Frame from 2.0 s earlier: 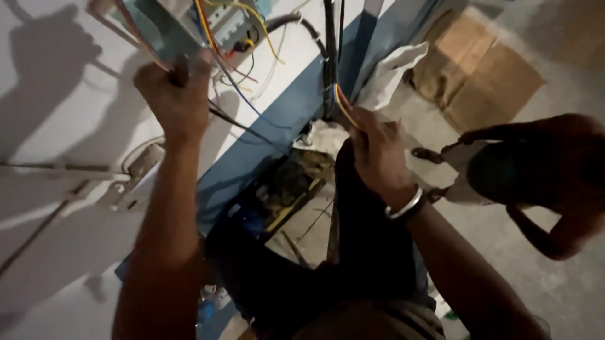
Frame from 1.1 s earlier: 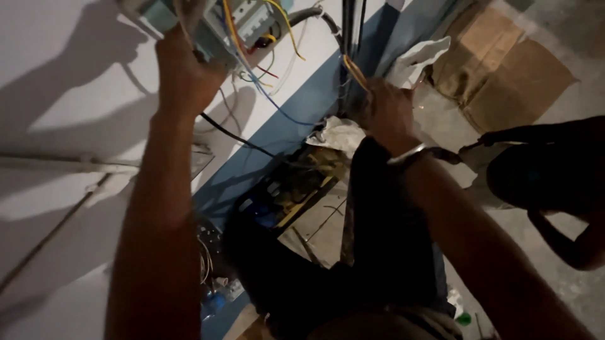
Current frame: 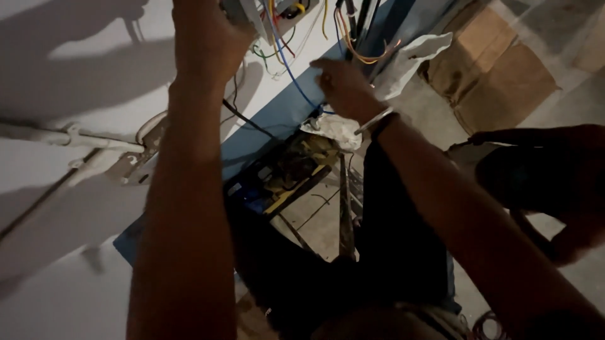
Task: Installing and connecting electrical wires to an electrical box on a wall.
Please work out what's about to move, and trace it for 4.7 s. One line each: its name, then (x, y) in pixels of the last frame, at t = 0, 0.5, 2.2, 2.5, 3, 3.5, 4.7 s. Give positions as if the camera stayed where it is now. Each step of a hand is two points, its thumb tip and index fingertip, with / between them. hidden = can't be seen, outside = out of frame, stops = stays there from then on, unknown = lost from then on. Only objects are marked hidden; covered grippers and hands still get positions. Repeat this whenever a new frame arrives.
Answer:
thin black cable with stripped ends: (225, 102) (207, 94) (219, 91) (222, 94) (219, 94) (215, 94) (252, 115)
left hand: (238, 14)/outside (210, 25)/outside (221, 10)/(223, 6) (223, 14)/(222, 10) unknown
right hand: (319, 77)/(314, 65) (316, 103)/(309, 92) (315, 144)/(315, 124) (327, 131)/(340, 100) (328, 132)/(346, 102) (320, 137)/(325, 95) (300, 47)/(316, 13)

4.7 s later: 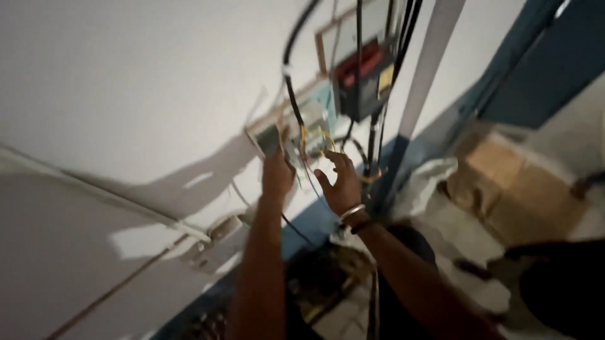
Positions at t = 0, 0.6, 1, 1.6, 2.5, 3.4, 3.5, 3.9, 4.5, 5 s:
thin black cable with stripped ends: (283, 215) (287, 182) (291, 184) (295, 199) (285, 201) (272, 188) (273, 190) (274, 189) (279, 188) (280, 164)
thick black cable with yellow, red and blue wires: (303, 151) (304, 125) (302, 140) (314, 170) (317, 175) (278, 106) (275, 106) (273, 105) (276, 107) (275, 111)
left hand: (285, 158)/(285, 125) (292, 133)/(291, 111) (306, 123)/(299, 130) (309, 132)/(292, 128) (323, 169)/(321, 160) (274, 112)/(271, 104) (273, 113)/(269, 103) (270, 112)/(269, 103) (267, 107)/(267, 100) (270, 106)/(267, 108)
right hand: (317, 171)/(326, 152) (302, 126)/(310, 122) (303, 146)/(302, 151) (329, 186)/(333, 197) (363, 184)/(353, 172) (303, 103)/(306, 105) (301, 103)/(303, 103) (304, 102)/(305, 102) (309, 114)/(315, 110) (316, 124)/(314, 112)

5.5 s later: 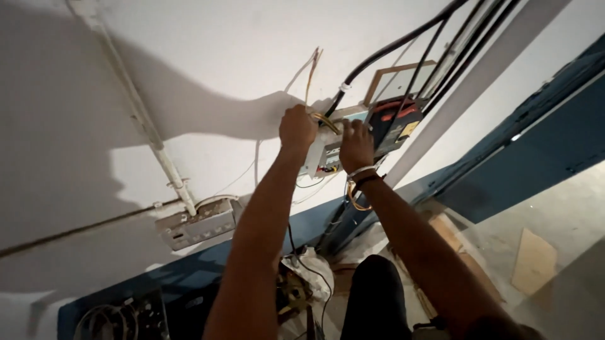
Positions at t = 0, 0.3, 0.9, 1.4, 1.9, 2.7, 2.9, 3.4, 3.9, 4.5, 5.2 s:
thin black cable with stripped ends: (293, 165) (291, 181) (287, 185) (297, 187) (299, 177) (290, 188) (304, 162) (302, 185) (293, 185) (304, 177) (302, 187)
thick black cable with yellow, red and blue wires: (324, 120) (326, 122) (326, 128) (348, 157) (336, 167) (333, 169) (331, 173) (339, 170) (331, 179) (336, 178) (332, 185)
left hand: (312, 115)/(307, 114) (309, 116)/(306, 113) (311, 120)/(305, 118) (321, 123)/(318, 124) (328, 137)/(308, 146) (323, 137)/(310, 141) (332, 133)/(317, 133) (333, 132)/(311, 117) (322, 130)/(300, 122) (331, 131)/(323, 131) (328, 139)/(317, 140)
right hand: (347, 140)/(343, 123) (346, 149)/(352, 144) (338, 145)/(342, 144) (356, 175)/(362, 181) (342, 190)/(342, 191) (343, 217)/(344, 217) (339, 224)/(340, 223) (356, 226)/(358, 225) (339, 233)/(337, 229) (337, 231)/(337, 237) (343, 236)/(341, 238)

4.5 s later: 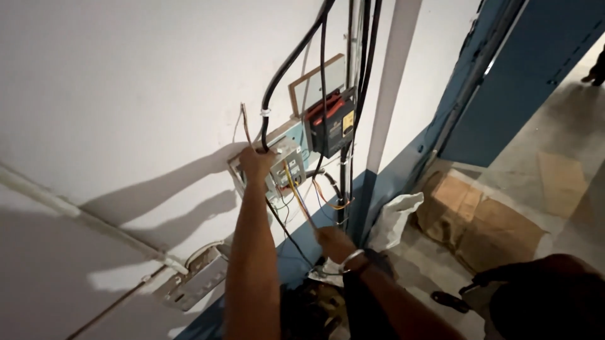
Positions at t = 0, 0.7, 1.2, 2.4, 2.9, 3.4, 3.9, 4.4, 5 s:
thin black cable with stripped ends: (267, 200) (263, 212) (278, 262) (286, 267) (250, 261) (267, 189) (270, 194) (261, 190) (266, 200)
thick black cable with yellow, red and blue wires: (295, 190) (295, 197) (280, 198) (280, 198) (280, 198) (287, 178) (291, 187) stops
left hand: (274, 150)/(267, 153) (268, 160)/(261, 165) (296, 252)/(296, 252) (273, 247)/(282, 250) (241, 220)/(251, 225) (272, 134)/(273, 132) (269, 144)/(266, 140) (282, 159)/(270, 152) (280, 157)/(272, 148)
right hand: (314, 237)/(318, 243) (329, 239)/(328, 241) (317, 253)/(315, 242) (292, 287)/(286, 291) (298, 255)/(298, 253) (296, 171)/(292, 170) (289, 164)/(289, 163) (300, 195)/(296, 190) (303, 192)/(305, 194)

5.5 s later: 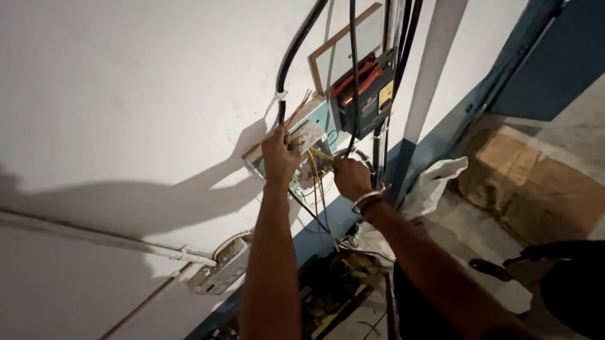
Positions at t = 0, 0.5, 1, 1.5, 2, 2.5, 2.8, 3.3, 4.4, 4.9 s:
thin black cable with stripped ends: (290, 191) (290, 190) (292, 193) (292, 195) (289, 191) (290, 192) (298, 199) (298, 187) (278, 198) (273, 198)
thick black cable with yellow, red and blue wires: (317, 170) (316, 172) (317, 172) (314, 174) (315, 177) (314, 172) (315, 168) (310, 161) (296, 122) (286, 115)
left hand: (298, 140)/(289, 134) (298, 140)/(287, 142) (298, 141)/(288, 144) (293, 140)/(285, 146) (295, 141)/(288, 143) (297, 132)/(290, 128) (304, 126)/(293, 124) (282, 120)/(275, 119) (308, 145)/(280, 133) (300, 146)/(280, 140)
right hand: (337, 168)/(336, 170) (330, 167)/(331, 170) (336, 161)/(336, 162) (335, 163)/(336, 166) (328, 162)/(328, 161) (315, 156)/(313, 154) (312, 151)/(311, 149) (309, 141)/(298, 127) (288, 115)/(285, 109) (273, 97)/(273, 100)

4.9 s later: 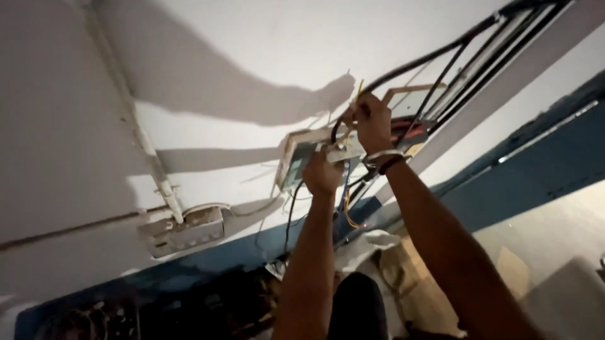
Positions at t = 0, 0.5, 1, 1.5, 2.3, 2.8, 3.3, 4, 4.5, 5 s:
thin black cable with stripped ends: (296, 191) (295, 188) (294, 187) (296, 192) (311, 227) (323, 215) (323, 208) (336, 192) (334, 187) (318, 207)
thick black cable with yellow, red and blue wires: (349, 127) (343, 126) (351, 120) (359, 110) (360, 190) stops
left hand: (344, 159)/(332, 145) (343, 155)/(328, 141) (341, 155)/(327, 140) (339, 158)/(328, 143) (350, 159)/(338, 153) (360, 150)/(339, 137) (367, 163)/(358, 143) (361, 164)/(353, 154) (357, 158)/(351, 150) (353, 161)/(348, 151)
right hand: (355, 107)/(354, 109) (348, 108)/(346, 110) (348, 95)/(346, 102) (376, 70)/(372, 79) (353, 266)/(348, 253) (327, 322)/(322, 305) (346, 323)/(341, 310) outside unknown

